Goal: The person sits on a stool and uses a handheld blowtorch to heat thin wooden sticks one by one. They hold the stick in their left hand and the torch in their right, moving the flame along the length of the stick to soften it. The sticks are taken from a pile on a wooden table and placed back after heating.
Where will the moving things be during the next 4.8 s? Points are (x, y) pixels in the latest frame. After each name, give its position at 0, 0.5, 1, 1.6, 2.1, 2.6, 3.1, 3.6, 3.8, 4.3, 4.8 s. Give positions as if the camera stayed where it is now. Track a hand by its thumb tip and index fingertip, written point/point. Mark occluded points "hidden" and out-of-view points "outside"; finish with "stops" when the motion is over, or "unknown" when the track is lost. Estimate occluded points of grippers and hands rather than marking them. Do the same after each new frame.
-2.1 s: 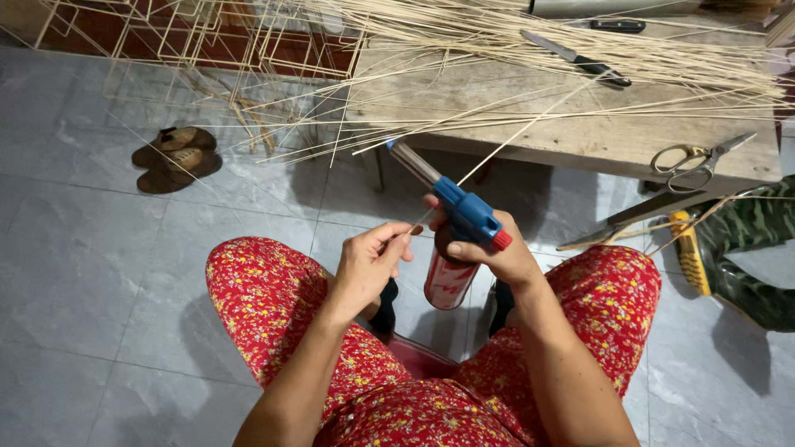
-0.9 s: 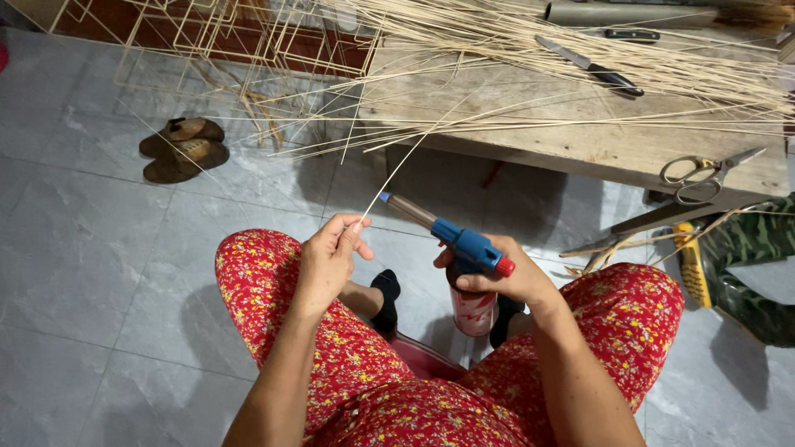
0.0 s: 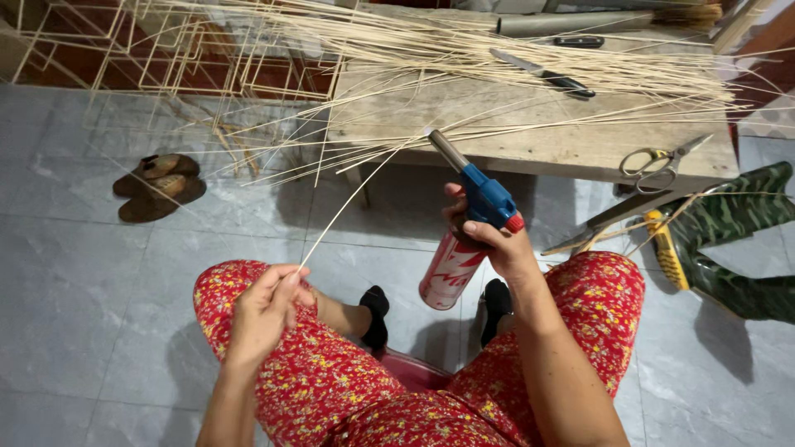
blue blowtorch on red gas canister: (473, 227) (480, 209) (479, 212) (448, 236) (482, 228) (473, 226) (477, 227) (487, 227) (497, 227) (540, 228) (576, 223)
thin wooden stick: (385, 161) (440, 203) (421, 221) (385, 195) outside (145, 346) (209, 241) stops
left hand: (294, 277)/(306, 271) (251, 341)/(266, 330) (152, 345)/(150, 321) (336, 262)/(349, 250) outside (199, 390)/(182, 383) (265, 358)/(235, 349) (323, 284)/(326, 253) (356, 255)/(361, 229) (439, 190)/(451, 173) (475, 193)/(488, 189)
right hand: (467, 231)/(459, 190) (482, 210)/(471, 171) (472, 215)/(472, 177) (443, 245)/(434, 196) (484, 235)/(477, 183) (476, 231)/(473, 185) (478, 235)/(471, 187) (484, 236)/(481, 185) (493, 236)/(483, 200) (534, 234)/(529, 198) (569, 230)/(571, 195)

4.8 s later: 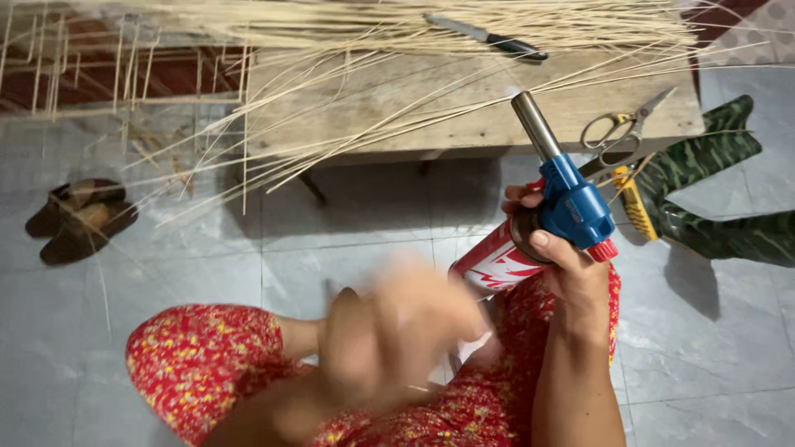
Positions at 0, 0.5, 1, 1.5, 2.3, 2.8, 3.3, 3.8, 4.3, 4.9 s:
blue blowtorch on red gas canister: (544, 228) (548, 235) (540, 233) (529, 229) (445, 244) (443, 240) (468, 247) (497, 218) (516, 200) (507, 212)
thin wooden stick: hidden (424, 108) (412, 40) (399, 114) (378, 234) (357, 169) (349, 152) (378, 148) (386, 166) (382, 159)
left hand: (420, 226)/(435, 217) (410, 115)/(402, 108) (385, 32)/(389, 28) outside (335, 293)/(340, 283) (282, 315)/(283, 301) (266, 317)/(267, 300) (277, 322)/(278, 305) (285, 324)/(286, 307) (280, 319)/(284, 303)
right hand: (536, 239)/(536, 195) (532, 237)/(536, 203) (520, 235)/(524, 199) (514, 230)/(519, 191) (427, 257)/(415, 195) (430, 255)/(423, 202) (455, 267)/(442, 213) (491, 225)/(486, 173) (513, 200)/(516, 142) (501, 217)/(496, 169)

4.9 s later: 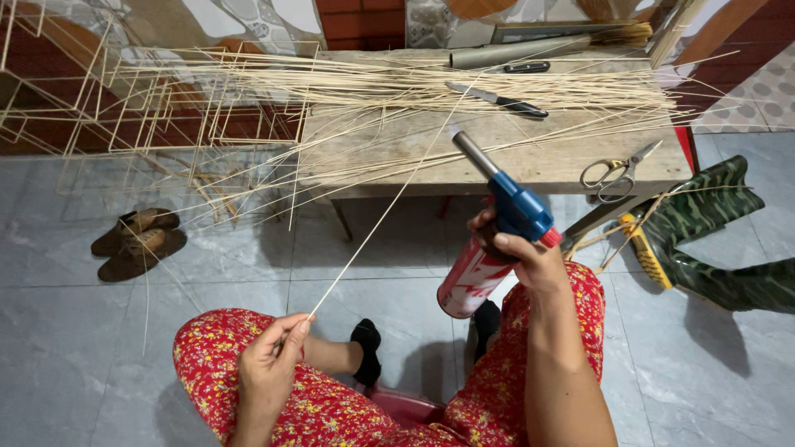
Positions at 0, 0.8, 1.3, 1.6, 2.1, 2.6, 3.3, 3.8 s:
blue blowtorch on red gas canister: (503, 238) (466, 274) (450, 296) (448, 301) (466, 272) (448, 287) (440, 294) (431, 284)
thin wooden stick: (400, 195) (372, 194) (362, 204) (356, 203) (371, 198) (357, 193) (348, 201) (442, 214)
left hand: (303, 327)/(308, 314) (299, 307)/(302, 295) (307, 291)/(310, 280) (307, 287)/(310, 276) (313, 292)/(317, 282) (311, 287)/(314, 276) (313, 286)/(315, 274) (376, 298)/(375, 292)
right hand: (498, 241)/(494, 203) (459, 295)/(446, 256) (439, 320)/(421, 279) (436, 327)/(419, 294) (459, 284)/(449, 242) (438, 311)/(423, 272) (430, 318)/(414, 281) (423, 300)/(408, 250)

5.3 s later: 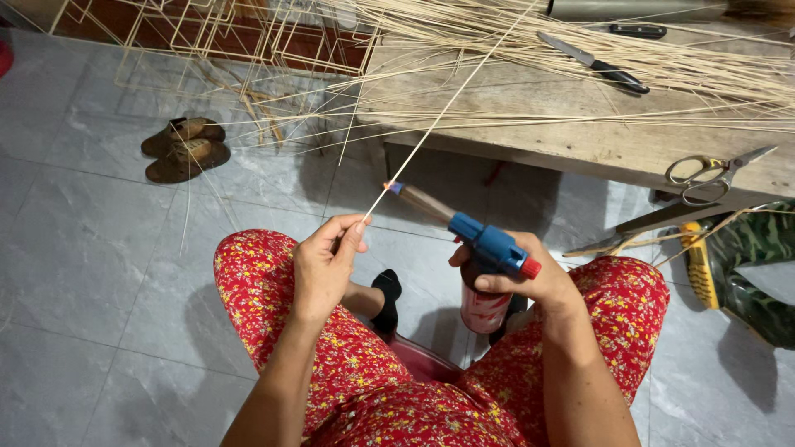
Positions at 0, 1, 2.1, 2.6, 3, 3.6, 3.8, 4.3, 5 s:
blue blowtorch on red gas canister: (492, 263) (495, 234) (514, 253) (496, 266) (522, 239) (487, 266) (483, 270) (489, 259) (490, 253)
thin wooden stick: (425, 137) (532, 151) (429, 130) (431, 121) (459, 119) (398, 111) (397, 110) (410, 112) (415, 112)
left hand: (361, 227)/(365, 215) (414, 255)/(420, 246) (366, 224)/(372, 216) (368, 225)/(374, 215) (369, 237)/(377, 226) (361, 223)/(361, 222) (359, 221)/(360, 217) (365, 223)/(368, 220) (369, 224)/(372, 221)
right hand: (476, 286)/(463, 249) (490, 246)/(480, 195) (503, 275)/(489, 233) (481, 290)/(467, 256) (513, 252)/(507, 200) (475, 291)/(458, 256) (470, 296)/(453, 265) (477, 281)/(463, 245) (476, 273)/(467, 230)

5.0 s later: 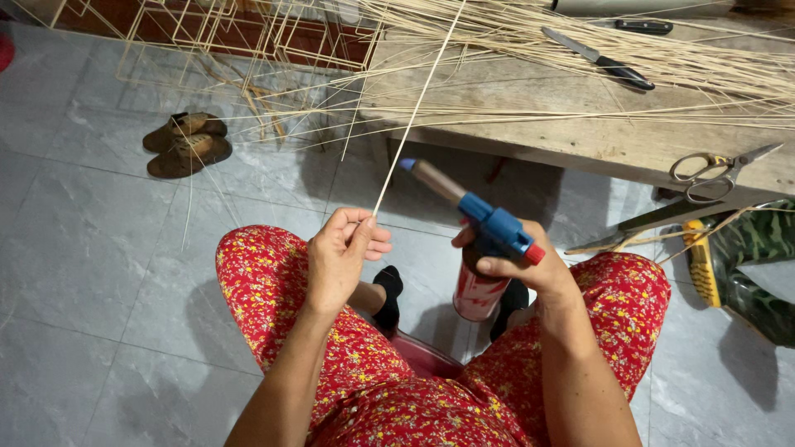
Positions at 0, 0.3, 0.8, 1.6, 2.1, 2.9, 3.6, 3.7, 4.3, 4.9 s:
blue blowtorch on red gas canister: (492, 248) (496, 246) (482, 256) (503, 230) (524, 213) (526, 215) (531, 218) (529, 220) (544, 220) (546, 219)
thin wooden stick: (417, 106) (412, 105) (425, 105) (439, 103) (447, 115) (107, 214) (228, 289) (223, 273) (207, 211) (207, 211)
left hand: (370, 218)/(373, 216) (370, 217)/(372, 216) (366, 216)/(369, 216) (369, 233)/(374, 230) (361, 251)/(366, 249) (204, 302)/(196, 302) (274, 353)/(280, 350) (292, 351)/(285, 349) (237, 219)/(238, 218) (392, 141)/(387, 119)
right hand: (478, 269)/(469, 226) (483, 261)/(474, 219) (466, 278)/(453, 240) (490, 239)/(486, 199) (515, 215)/(517, 179) (530, 218)/(529, 186) (530, 225)/(534, 192) (527, 225)/(530, 192) (534, 222)/(544, 176) (532, 223)/(538, 191)

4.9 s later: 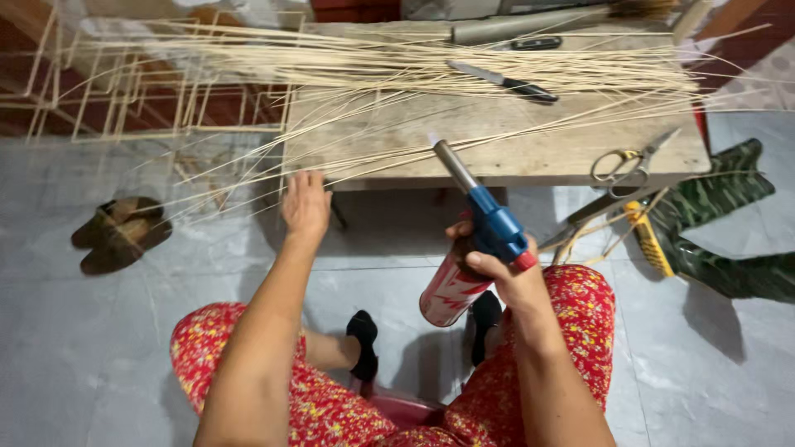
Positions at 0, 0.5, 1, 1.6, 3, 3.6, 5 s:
blue blowtorch on red gas canister: (479, 252) (484, 251) (483, 247) (448, 252) (435, 264) (457, 261) (487, 253)
thin wooden stick: hidden (405, 150) (374, 191) (355, 290) (385, 288) (408, 274) (357, 225)
left hand: (331, 195)/(321, 175) (335, 185)/(330, 180) (326, 227)/(328, 217) (295, 343)/(295, 342) (356, 328)/(361, 308) (349, 332)/(358, 318) (304, 309)/(311, 296)
right hand: (467, 258)/(467, 226) (467, 256)/(467, 219) (479, 255)/(465, 197) (447, 257)/(434, 215) (425, 275)/(418, 243) (443, 276)/(437, 232) (476, 264)/(474, 215)

